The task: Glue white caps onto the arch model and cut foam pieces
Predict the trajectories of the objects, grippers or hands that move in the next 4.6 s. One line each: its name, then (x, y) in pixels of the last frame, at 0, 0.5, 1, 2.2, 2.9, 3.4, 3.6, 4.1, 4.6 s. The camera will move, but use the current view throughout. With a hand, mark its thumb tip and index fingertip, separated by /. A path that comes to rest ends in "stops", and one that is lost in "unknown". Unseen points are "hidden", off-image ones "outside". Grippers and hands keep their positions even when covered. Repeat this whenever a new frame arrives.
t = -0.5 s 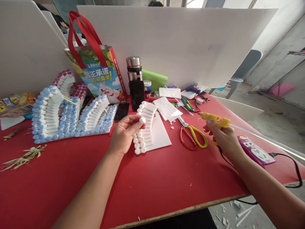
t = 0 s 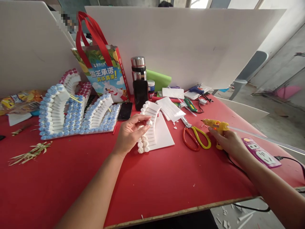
small white cap: (150, 123) (150, 124) (139, 120) (141, 121) (142, 121) (142, 123) (142, 123) hidden hidden
left hand: (150, 126)/(151, 119) (148, 128)/(152, 117) (140, 122)/(141, 110) (140, 122)/(139, 124) (141, 122)/(140, 122) (142, 122)/(141, 122) (142, 123)/(141, 122) (142, 120)/(141, 122) (145, 122)/(143, 121)

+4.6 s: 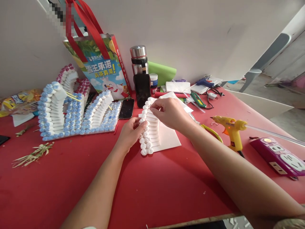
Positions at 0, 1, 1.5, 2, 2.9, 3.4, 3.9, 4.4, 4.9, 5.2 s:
yellow hot glue gun: (232, 127) (232, 127) (234, 126) (214, 128) (173, 131) stops
white arch model on foam base: (154, 130) (155, 127) (155, 127) (155, 127) (154, 123) stops
right hand: (156, 109)/(154, 115) (248, 155)/(247, 150) (226, 133)/(238, 142) unknown

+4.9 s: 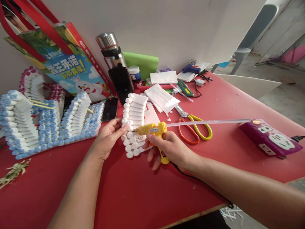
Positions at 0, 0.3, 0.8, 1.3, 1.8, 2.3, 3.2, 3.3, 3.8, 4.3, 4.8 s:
yellow hot glue gun: (154, 130) (154, 130) (155, 130) (156, 130) (162, 124) (171, 114) (163, 120) (161, 121) (155, 123) stops
right hand: (146, 134)/(148, 148) (147, 133)/(151, 151) (147, 133)/(156, 152) (148, 132)/(153, 152) (155, 127)/(154, 147) (166, 117)/(158, 134) (157, 122)/(154, 141) (156, 124)/(154, 142) (147, 126)/(150, 143) (146, 126)/(151, 142) (146, 126)/(150, 145)

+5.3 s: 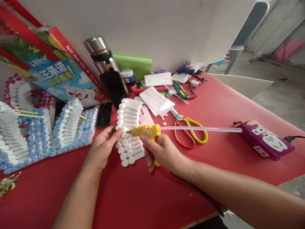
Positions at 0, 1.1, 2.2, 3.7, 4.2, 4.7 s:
yellow hot glue gun: (149, 132) (148, 132) (150, 132) (203, 116) (223, 116) (222, 115)
left hand: (123, 129)/(124, 127) (124, 129)/(125, 124) (124, 129)/(125, 126) (123, 128)/(124, 126) (118, 126)/(122, 126) (117, 126)/(120, 126)
right hand: (140, 136)/(148, 155) (140, 136)/(143, 148) (141, 136)/(148, 155) (207, 113)/(189, 124) (227, 116)/(210, 125) unknown

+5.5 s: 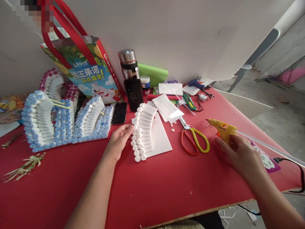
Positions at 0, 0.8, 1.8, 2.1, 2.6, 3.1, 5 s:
white arch model on foam base: (148, 132) (148, 132) (154, 135) (152, 135) (162, 135) (157, 135) (153, 135)
left hand: (134, 126)/(136, 127) (129, 125)/(133, 122) (138, 127)/(141, 124) (138, 127)/(140, 124) (136, 129)/(139, 121) (134, 131)/(134, 123) (144, 134)/(141, 130)
right hand: (218, 140)/(226, 143) (168, 139)/(168, 133) (173, 132)/(167, 138) (174, 133)/(165, 137) (174, 131)/(168, 130) (174, 130)/(169, 129) (172, 133)/(168, 131)

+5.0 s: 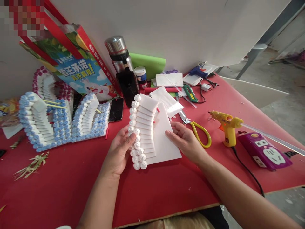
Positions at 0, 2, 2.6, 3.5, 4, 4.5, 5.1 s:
white arch model on foam base: (150, 132) (86, 148) (84, 156) stops
folded white sheet: (166, 101) (160, 102) (163, 105) (136, 128) (131, 150) (142, 162) (142, 163)
left hand: (136, 134)/(136, 128) (77, 147)/(77, 136) (156, 143)/(150, 125) (131, 134)/(139, 121) (144, 141)/(145, 132) (146, 144)/(149, 148) (151, 147)/(156, 145)
right hand: (168, 131)/(164, 127) (168, 118)/(170, 110) (168, 116)/(170, 110) (152, 134)/(151, 135) (141, 146)/(141, 143) (144, 150)/(147, 151) (145, 149)/(146, 148)

